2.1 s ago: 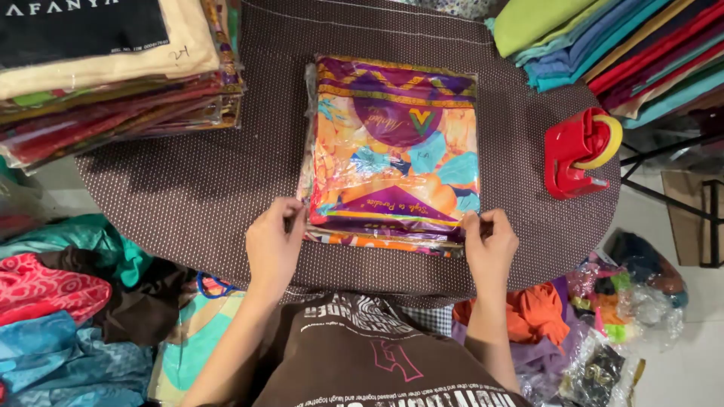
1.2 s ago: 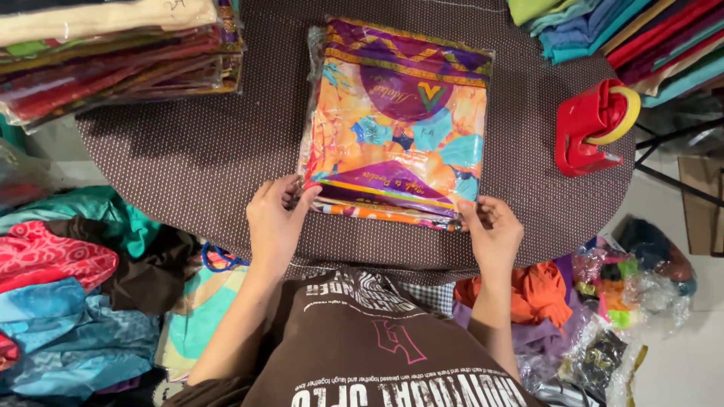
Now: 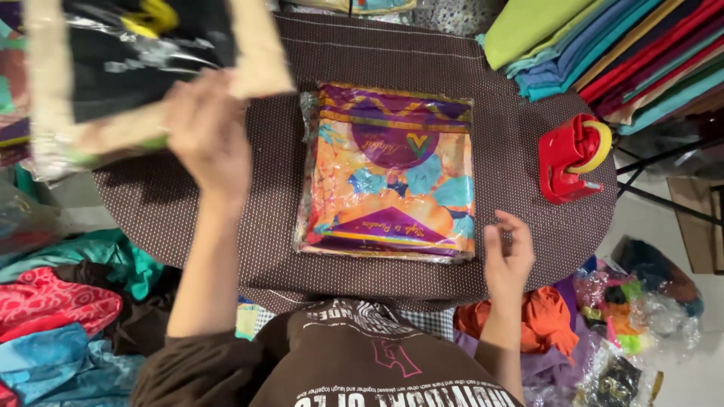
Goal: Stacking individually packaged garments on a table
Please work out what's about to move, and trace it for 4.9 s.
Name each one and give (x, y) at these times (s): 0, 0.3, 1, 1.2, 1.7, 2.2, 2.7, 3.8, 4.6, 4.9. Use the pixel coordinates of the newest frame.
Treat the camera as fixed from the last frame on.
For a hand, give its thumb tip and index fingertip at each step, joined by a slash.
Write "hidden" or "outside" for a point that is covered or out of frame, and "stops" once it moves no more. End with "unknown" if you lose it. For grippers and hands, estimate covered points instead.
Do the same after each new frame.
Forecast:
cream Dafanya scarf packet with black label: (153, 40) (367, 139) (403, 154) (404, 161) (395, 161) (393, 171) (389, 179) stops
left hand: (227, 97)/(236, 89) (421, 220)/(422, 216) (326, 194)/(323, 196) (328, 216)/(318, 219) (312, 212)/(306, 202) (311, 229)/(299, 199) (397, 132)/(380, 97) (394, 161)/(369, 122) (389, 164)/(369, 125) (384, 169)/(366, 132)
right hand: (489, 227)/(496, 214) (502, 214)/(462, 199) (478, 205)/(490, 183) (479, 218)/(490, 199) (465, 222)/(473, 208) (464, 234)/(480, 200) (401, 139)/(432, 104) (398, 158)/(417, 121) (393, 164)/(413, 131) (391, 167)/(409, 139)

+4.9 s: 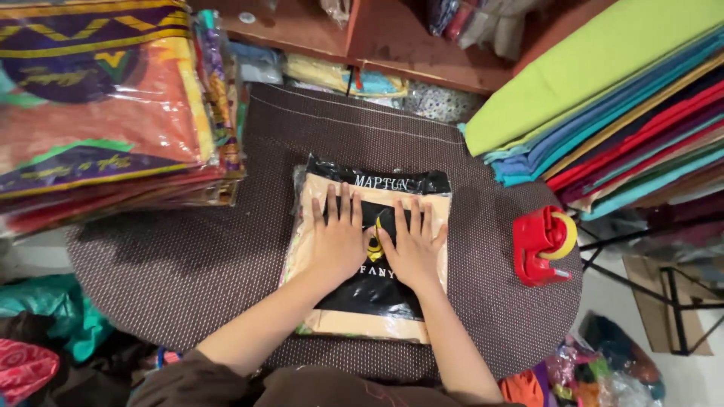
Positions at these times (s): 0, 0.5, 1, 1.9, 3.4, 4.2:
rust and mint green scarf packet: (90, 96) (90, 96) (152, 138) (380, 231) (381, 232) (374, 242)
left hand: (372, 231)/(356, 194) (230, 171)/(221, 146) (246, 176)/(248, 180) (311, 271)/(288, 263) (310, 324)/(319, 294) (382, 242)/(364, 225)
right hand: (379, 229)/(397, 201) (448, 240)/(433, 223) (448, 280)/(424, 258) (441, 286)/(470, 246) (446, 279)/(467, 268) (435, 255)/(472, 196)

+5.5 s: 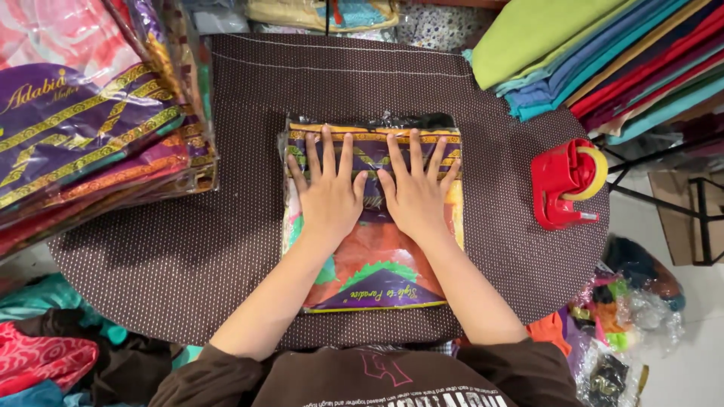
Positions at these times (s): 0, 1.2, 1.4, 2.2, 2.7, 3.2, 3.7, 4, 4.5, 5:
pink rose and teal scarf packet: (62, 85) (62, 85) (62, 85) (309, 196) (389, 206) (380, 203) (374, 219) stops
left hand: (366, 173)/(348, 135) (306, 151)/(291, 129) (187, 127)/(171, 114) (431, 321)/(428, 305) (297, 241)/(287, 226) (288, 233)/(280, 226) (290, 252)/(268, 195) (377, 208)/(373, 160) (379, 206)/(366, 155) (379, 206)/(363, 157)
right hand: (381, 171)/(390, 135) (470, 157)/(451, 124) (490, 157)/(460, 142) (412, 205)/(386, 193) (447, 206)/(449, 191) (453, 220)/(476, 192) (473, 216)/(499, 169) (405, 216)/(425, 162) (392, 206)/(399, 164) (390, 206)/(395, 165)

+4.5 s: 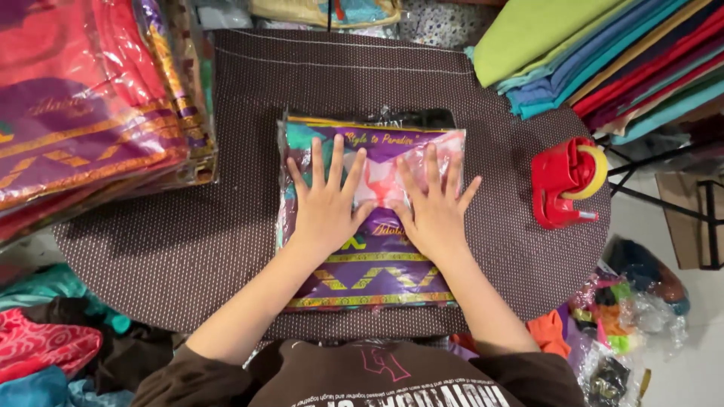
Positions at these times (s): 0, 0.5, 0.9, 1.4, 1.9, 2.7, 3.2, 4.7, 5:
red scarf packet with purple label: (74, 96) (74, 96) (74, 96) (74, 96) (17, 104) (392, 219) (382, 214) (374, 218) (374, 218)
left hand: (378, 202)/(365, 150) (377, 201)/(363, 152) (376, 203)/(360, 155) (359, 187)/(342, 149) (140, 145)/(136, 130) (336, 220)/(306, 201) (308, 209)/(292, 193) (377, 195)/(359, 154) (376, 195)/(357, 154)
right hand: (390, 201)/(398, 160) (388, 202)/(395, 161) (388, 200)/(392, 164) (386, 202)/(392, 166) (394, 200)/(407, 162) (437, 209)/(435, 217) (464, 212)/(480, 205) (373, 206)/(380, 161) (373, 206)/(379, 163)

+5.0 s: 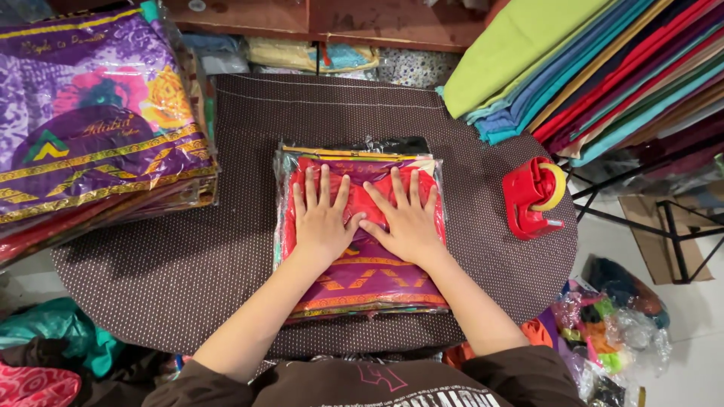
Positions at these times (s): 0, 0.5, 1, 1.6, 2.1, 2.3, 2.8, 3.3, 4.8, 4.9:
purple floral scarf packet with teal edge: (90, 113) (90, 113) (90, 113) (148, 150) (370, 228) (380, 225) (373, 220) (367, 224) stops
left hand: (364, 214)/(345, 178) (362, 214)/(345, 177) (273, 177)/(267, 157) (258, 160)/(247, 187) (334, 241)/(308, 202) (303, 226)/(276, 200) (295, 215)/(267, 193) (387, 212)/(373, 158) (371, 221)/(351, 169) (340, 189)/(332, 154)
right hand: (362, 223)/(365, 185) (362, 223)/(365, 185) (425, 195)/(453, 144) (415, 218)/(411, 169) (431, 217)/(427, 191) (445, 217)/(449, 194) (437, 223)/(460, 202) (391, 201)/(396, 164) (382, 213)/(379, 179) (384, 212)/(382, 174)

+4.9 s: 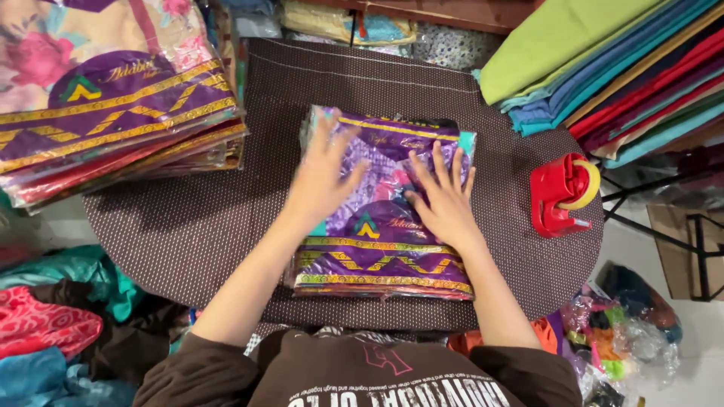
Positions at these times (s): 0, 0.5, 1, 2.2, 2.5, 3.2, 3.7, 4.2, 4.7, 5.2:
cream scarf packet with pink roses: (102, 68) (132, 88) (395, 201) (388, 201) (388, 201) (388, 201) (388, 201) (388, 201) hidden hidden
multicolored Umama scarf packet with black label: hidden (114, 67) (114, 67) (114, 67) (114, 67) (114, 67) (111, 65) (347, 179) (384, 198) (397, 198)
left hand: (365, 164)/(361, 128) (239, 88)/(241, 81) (388, 223)/(403, 173) (403, 200)/(382, 142) (401, 203)/(378, 148) (350, 153)/(335, 133) (208, 120)/(209, 90) (402, 278)/(424, 242) (307, 185)/(296, 159) (318, 186)/(312, 163)
right hand: (406, 193)/(408, 154) (427, 203)/(419, 165) (446, 198)/(459, 169) (406, 202)/(417, 154) (401, 203)/(411, 157) (409, 199)/(415, 156) (438, 199)/(486, 156) (468, 168)/(479, 127) (452, 196)/(478, 154) (468, 197)/(479, 167)

